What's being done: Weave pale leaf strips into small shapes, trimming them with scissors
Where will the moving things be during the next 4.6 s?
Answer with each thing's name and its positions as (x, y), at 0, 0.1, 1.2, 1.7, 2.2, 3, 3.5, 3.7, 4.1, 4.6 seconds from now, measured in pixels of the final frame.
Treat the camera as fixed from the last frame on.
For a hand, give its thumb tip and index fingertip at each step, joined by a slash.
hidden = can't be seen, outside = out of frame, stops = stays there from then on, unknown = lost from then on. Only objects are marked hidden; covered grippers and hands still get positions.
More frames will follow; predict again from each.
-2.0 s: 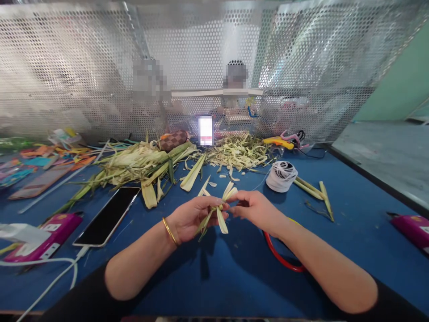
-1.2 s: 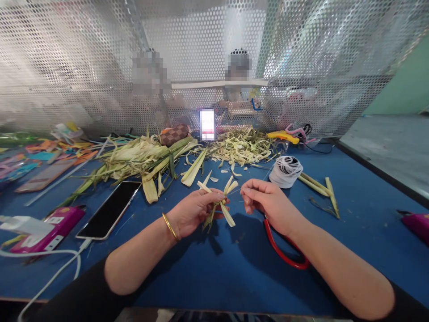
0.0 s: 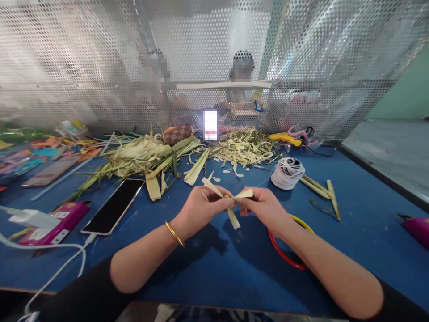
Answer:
woven pale leaf figure: (230, 201) (224, 193) (232, 208) (238, 219) (231, 199) (237, 212) (230, 198) (225, 194) (236, 213) (225, 194)
thin white thread: (239, 202) (233, 202) (235, 202) (237, 205) (237, 202) (238, 201) (235, 203) (231, 203) (240, 202) (233, 201)
left hand: (236, 201)/(235, 204) (228, 194)/(226, 197) (240, 208)/(235, 208) (248, 219)/(239, 216) (233, 200)/(229, 198) (242, 214)/(236, 209) (231, 198)/(227, 198) (227, 197)/(225, 197) (243, 215)/(238, 210) (230, 193)/(223, 192)

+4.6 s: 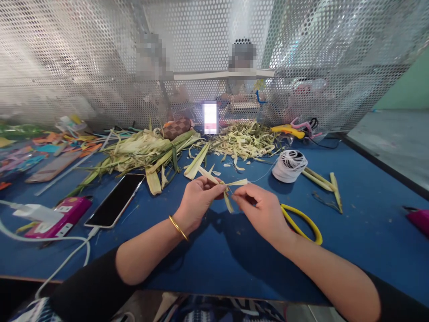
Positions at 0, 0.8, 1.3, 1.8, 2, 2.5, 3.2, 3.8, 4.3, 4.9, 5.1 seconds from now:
woven pale leaf figure: (225, 188) (227, 197) (228, 198) (239, 203) (242, 203) (237, 206) (231, 216) (239, 220) (239, 220) (236, 210) (231, 217)
thin white thread: (233, 194) (231, 196) (234, 189) (242, 193) (244, 192) (234, 191) (232, 204) stops
left hand: (230, 186)/(223, 185) (235, 194)/(233, 194) (236, 192)/(236, 197) (232, 189)/(230, 188) (246, 208)/(237, 188) (243, 204)/(240, 207) (227, 205)/(223, 197) (238, 216)/(233, 217) (234, 221)/(236, 221) (233, 208)/(231, 213) (232, 204)/(230, 208)
right hand: (234, 196)/(232, 201) (236, 203)/(230, 208) (241, 192)/(239, 197) (245, 193)/(244, 198) (247, 194)/(245, 197) (235, 190)/(238, 196) (235, 204)/(234, 208) (235, 204)/(235, 208) (235, 203)/(234, 208) (236, 204)/(238, 210) (237, 205)/(238, 211)

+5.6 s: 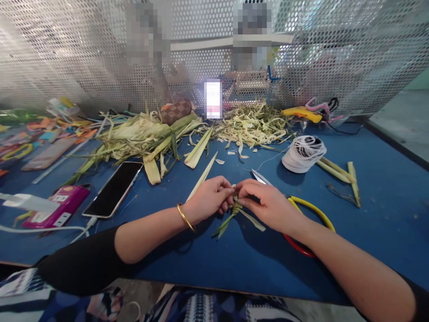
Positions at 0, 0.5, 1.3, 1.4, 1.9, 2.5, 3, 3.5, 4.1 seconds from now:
right hand: (241, 199)/(242, 205) (236, 194)/(238, 199) (245, 190)/(240, 186) (243, 195)/(240, 194) (239, 195)/(239, 198) (243, 192)/(242, 196) (242, 193)/(237, 190) (239, 193)/(239, 196) (238, 188)/(240, 191)

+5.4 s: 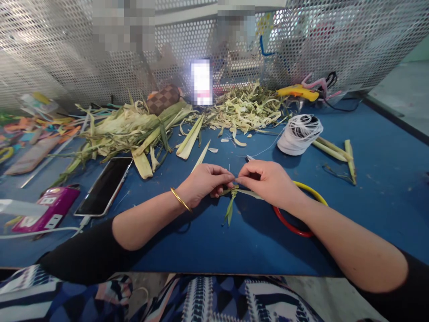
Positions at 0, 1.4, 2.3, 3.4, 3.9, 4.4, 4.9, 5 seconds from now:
woven pale leaf figure: (233, 192) (233, 190) (234, 189) (229, 181) (231, 182) (231, 188) (232, 184) (232, 185)
left hand: (236, 177)/(234, 184) (225, 180)/(229, 182) (233, 177)/(234, 179) (221, 170)/(221, 174) (229, 164)/(226, 169) (229, 172)/(226, 178) (230, 166)/(229, 171) (232, 166)/(230, 170)
right hand: (236, 180)/(241, 186) (239, 184)/(227, 170) (237, 178)/(231, 177) (240, 165)/(242, 172) (237, 169)/(241, 174) (238, 173)/(244, 181) (235, 170)/(238, 171) (232, 174)/(233, 171)

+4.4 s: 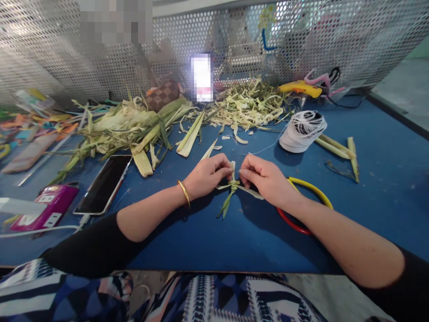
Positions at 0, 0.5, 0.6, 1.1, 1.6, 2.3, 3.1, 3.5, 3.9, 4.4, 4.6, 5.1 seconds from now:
woven pale leaf figure: (233, 186) (234, 181) (234, 182) (244, 158) (227, 157) (227, 167) (227, 167) (228, 167) (227, 167) (213, 158) (214, 156) (211, 152)
red and yellow scissors: (294, 192) (294, 192) (294, 192) (294, 192) (294, 192) (294, 192) (294, 192) (294, 192) (294, 192) (283, 189) (282, 189) (293, 197)
thin white thread: (238, 172) (238, 168) (239, 170) (271, 152) (226, 148) (236, 148) (230, 157) (233, 159) (238, 162) (258, 144) stops
left hand: (231, 169)/(228, 175) (232, 163)/(230, 168) (234, 163)/(232, 168) (236, 158)/(232, 154) (232, 161)/(231, 163) (235, 165)/(231, 166) (235, 159)/(234, 169) (235, 161)/(234, 168) (237, 165)/(233, 170) (224, 155)/(220, 162) (224, 153)/(220, 161) (218, 148)/(217, 154)
right hand: (240, 171)/(246, 179) (237, 167)/(240, 169) (234, 171)/(235, 169) (250, 147)/(248, 155) (231, 147)/(232, 155) (244, 146)/(242, 154) (241, 160)/(235, 165) (240, 163)/(236, 171) (238, 166)/(238, 173) (280, 186)/(276, 174) (299, 203)/(283, 182) (289, 209)/(266, 186)

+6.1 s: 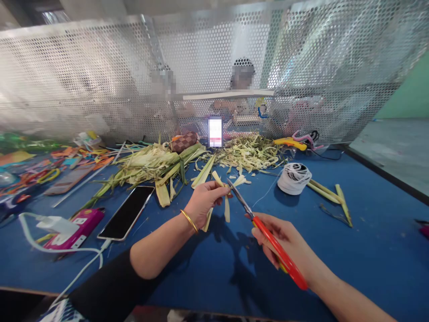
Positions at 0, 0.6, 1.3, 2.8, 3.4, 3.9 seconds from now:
woven pale leaf figure: (226, 190) (227, 191) (238, 195) (246, 209) (220, 185) (224, 187)
red and yellow scissors: (261, 227) (261, 225) (261, 189) (259, 192) (269, 194) (259, 207)
left hand: (233, 190)/(229, 194) (232, 186)/(228, 191) (242, 194)/(235, 199) (248, 200)/(250, 214) (227, 184)/(223, 186) (229, 185)/(229, 189)
right hand: (246, 229)/(243, 223) (245, 228)/(248, 225) (245, 200)/(253, 180) (248, 199)/(250, 189) (264, 208)/(262, 191) (253, 217)/(252, 203)

